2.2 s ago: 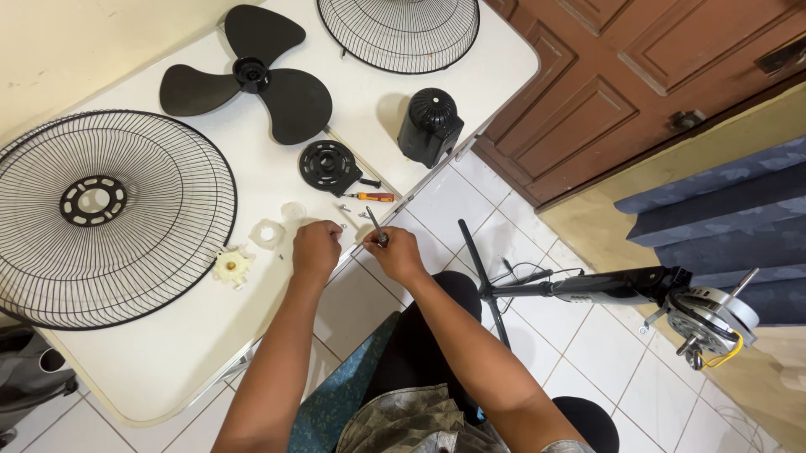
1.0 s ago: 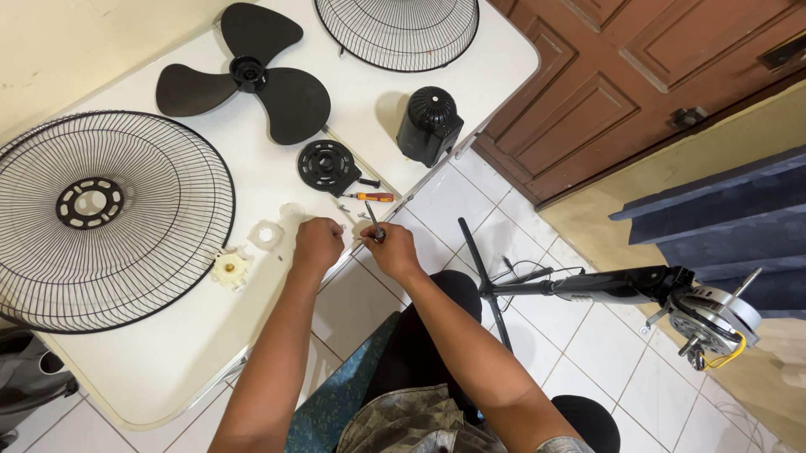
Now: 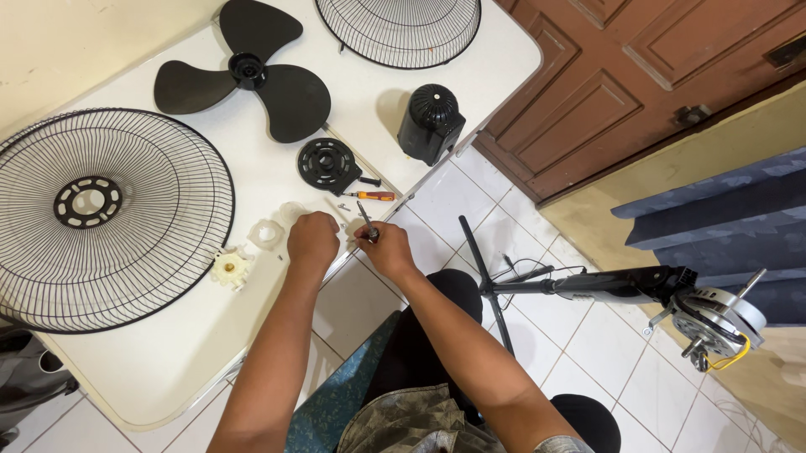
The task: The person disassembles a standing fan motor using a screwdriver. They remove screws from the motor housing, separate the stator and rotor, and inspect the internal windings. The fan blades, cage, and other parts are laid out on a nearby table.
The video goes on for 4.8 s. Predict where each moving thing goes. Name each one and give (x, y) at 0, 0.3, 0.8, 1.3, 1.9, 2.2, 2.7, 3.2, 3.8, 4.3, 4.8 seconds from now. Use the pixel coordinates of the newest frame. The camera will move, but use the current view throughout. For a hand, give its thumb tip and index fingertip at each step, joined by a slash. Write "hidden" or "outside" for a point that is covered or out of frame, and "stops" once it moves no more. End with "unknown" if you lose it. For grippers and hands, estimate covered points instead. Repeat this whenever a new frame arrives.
screwdriver with red-and-white striped handle: (371, 232) (371, 232) (376, 230) (362, 233) (368, 229) (417, 232) (583, 306) (692, 365) (741, 335) (746, 314) (745, 314)
silver fan motor on black stand: (717, 321) (717, 321) (717, 321) (717, 321) (717, 321) (717, 321) (717, 321) (717, 321) (726, 297) (736, 280) (729, 276)
left hand: (327, 237)/(335, 231) (326, 236)/(334, 230) (337, 235)/(344, 234) (329, 237)/(339, 232) (338, 225)/(337, 218) (375, 220)/(380, 215) (507, 250)/(509, 245) (664, 319)/(676, 254) (721, 324)/(727, 272) (746, 307)/(726, 267) (706, 302)/(711, 254)
right hand: (358, 240)/(359, 237) (358, 242)/(359, 239) (363, 241)/(365, 237) (353, 244)/(353, 240) (355, 240)/(356, 235) (399, 242)/(403, 231) (576, 299)/(573, 268) (684, 361)/(686, 331) (708, 323)/(749, 293) (727, 303)/(745, 272) (730, 300)/(749, 271)

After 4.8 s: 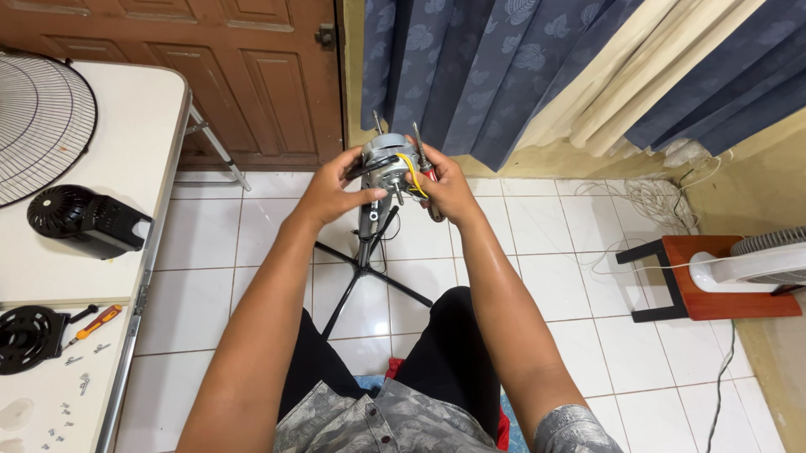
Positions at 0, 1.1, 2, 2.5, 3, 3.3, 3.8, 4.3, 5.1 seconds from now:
screwdriver with red-and-white striped handle: (427, 175) (460, 233) (438, 232) (428, 235) (432, 234) (421, 241) (422, 236) (422, 235) (444, 232)
silver fan motor on black stand: (388, 160) (390, 163) (370, 159) (371, 162) (381, 159) (378, 153) (383, 162) stops
left hand: (384, 195)/(372, 150) (398, 202)/(370, 149) (344, 188)/(358, 135) (356, 191)/(361, 139) (386, 177)/(370, 147) (393, 165)/(365, 152) (384, 171)/(376, 155) (369, 153)/(369, 157) (379, 179)/(368, 135)
right hand: (404, 177)/(406, 141) (455, 224)/(455, 198) (431, 242)/(430, 213) (423, 248)/(424, 214) (427, 247)/(430, 213) (417, 252)/(415, 228) (412, 248)/(416, 221) (411, 248)/(414, 221) (441, 244)/(442, 222)

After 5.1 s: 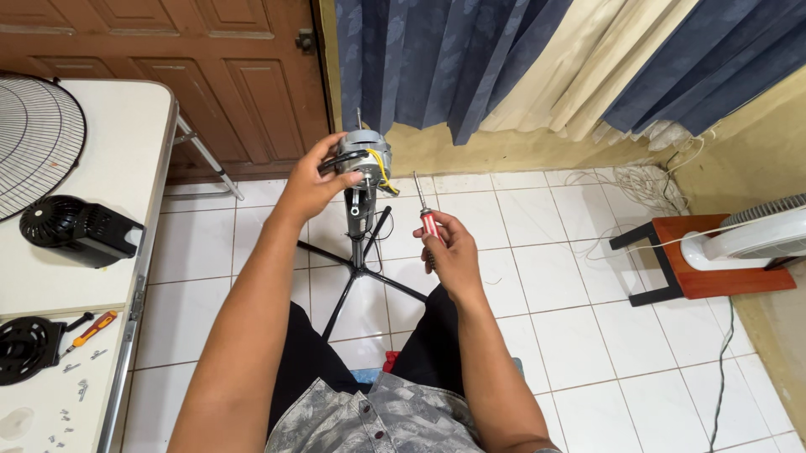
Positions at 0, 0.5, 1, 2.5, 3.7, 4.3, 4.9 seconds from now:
screwdriver with red-and-white striped handle: (428, 224) (384, 231) (379, 232) (401, 173) (400, 168) (391, 177) (389, 186)
silver fan motor on black stand: (364, 157) (349, 153) (348, 157) (358, 158) (358, 157) (350, 159) (348, 165)
left hand: (360, 176)/(348, 135) (339, 172)/(332, 129) (339, 176)/(331, 133) (341, 188)/(328, 142) (379, 193)/(371, 187) (360, 209)/(353, 196) (310, 185)/(309, 176)
right hand: (426, 235)/(426, 215) (383, 241)/(384, 222) (377, 241)/(378, 221) (368, 185)/(382, 138) (366, 182)/(385, 147) (353, 187)/(374, 152) (352, 195)/(374, 161)

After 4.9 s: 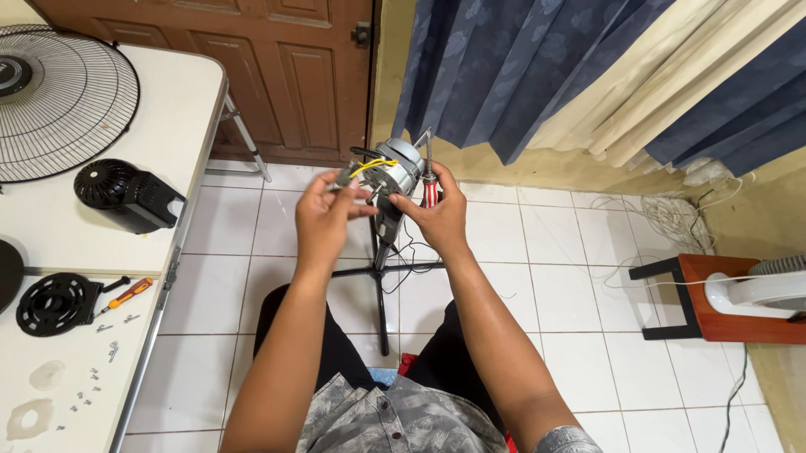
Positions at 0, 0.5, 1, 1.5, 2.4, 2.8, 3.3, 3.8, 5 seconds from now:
screwdriver with red-and-white striped handle: (429, 193) (431, 193) (431, 194) (426, 194) (407, 222) (377, 209) (382, 210) (378, 214) (353, 218)
left hand: (352, 183)/(351, 173) (354, 133)/(359, 116) (366, 130)/(358, 125) (341, 135)/(330, 108) (376, 211)/(363, 188) (386, 222)/(383, 190) (387, 218)/(383, 206) (379, 225)/(380, 211) (354, 223)/(356, 212)
right hand: (391, 197)/(417, 166) (392, 198)/(417, 166) (391, 199)/(417, 168) (386, 200)/(414, 162) (411, 216)/(418, 205) (378, 198)/(391, 192) (399, 190)/(406, 181) (387, 193)/(409, 137) (410, 157)/(398, 175)

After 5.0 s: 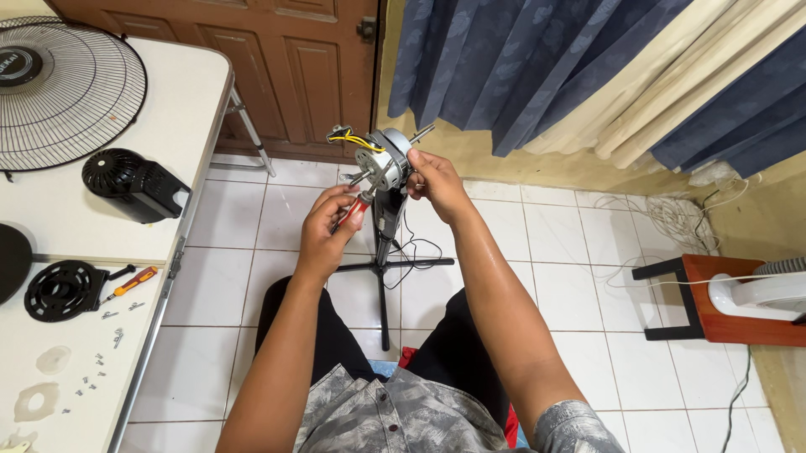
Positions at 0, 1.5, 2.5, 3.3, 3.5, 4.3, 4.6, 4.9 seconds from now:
screwdriver with red-and-white striped handle: (356, 209) (344, 223) stops
left hand: (357, 214)/(359, 203) (350, 231)/(345, 216) (351, 230)/(345, 214) (351, 226)/(345, 213) (351, 227)/(345, 214) (352, 226)/(345, 213) (351, 218)/(349, 211) (347, 221)/(343, 212)

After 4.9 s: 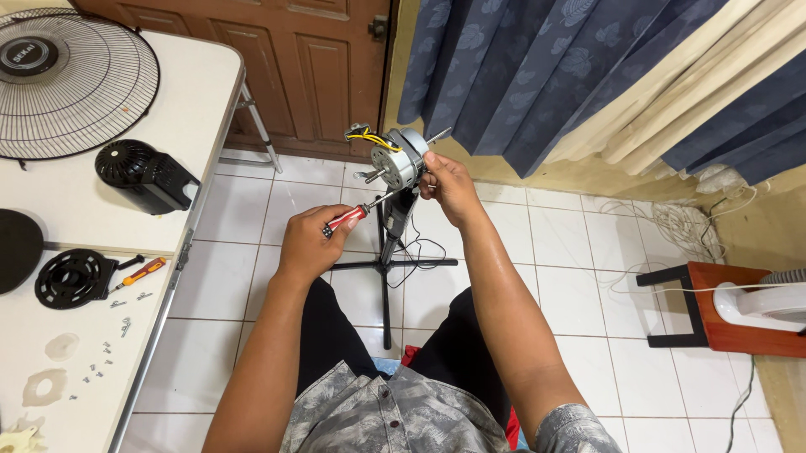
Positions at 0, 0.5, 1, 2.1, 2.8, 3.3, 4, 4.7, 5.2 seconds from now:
screwdriver with red-and-white striped handle: (351, 215) (354, 215) (354, 215) (361, 216) (352, 214) (345, 209) (341, 196) (345, 188) (342, 189)
left hand: (355, 219)/(352, 210) (359, 219)/(355, 209) (358, 218)/(355, 210) (366, 222)/(360, 208) (355, 225)/(348, 211) (341, 208)/(336, 206) (319, 178)/(304, 186) (328, 185)/(311, 182) (314, 176)/(312, 185)
right hand: (430, 152)/(416, 170) (430, 153)/(416, 169) (430, 158)/(407, 161) (432, 159)/(408, 162) (428, 159)/(405, 163) (418, 164)/(410, 156) stops

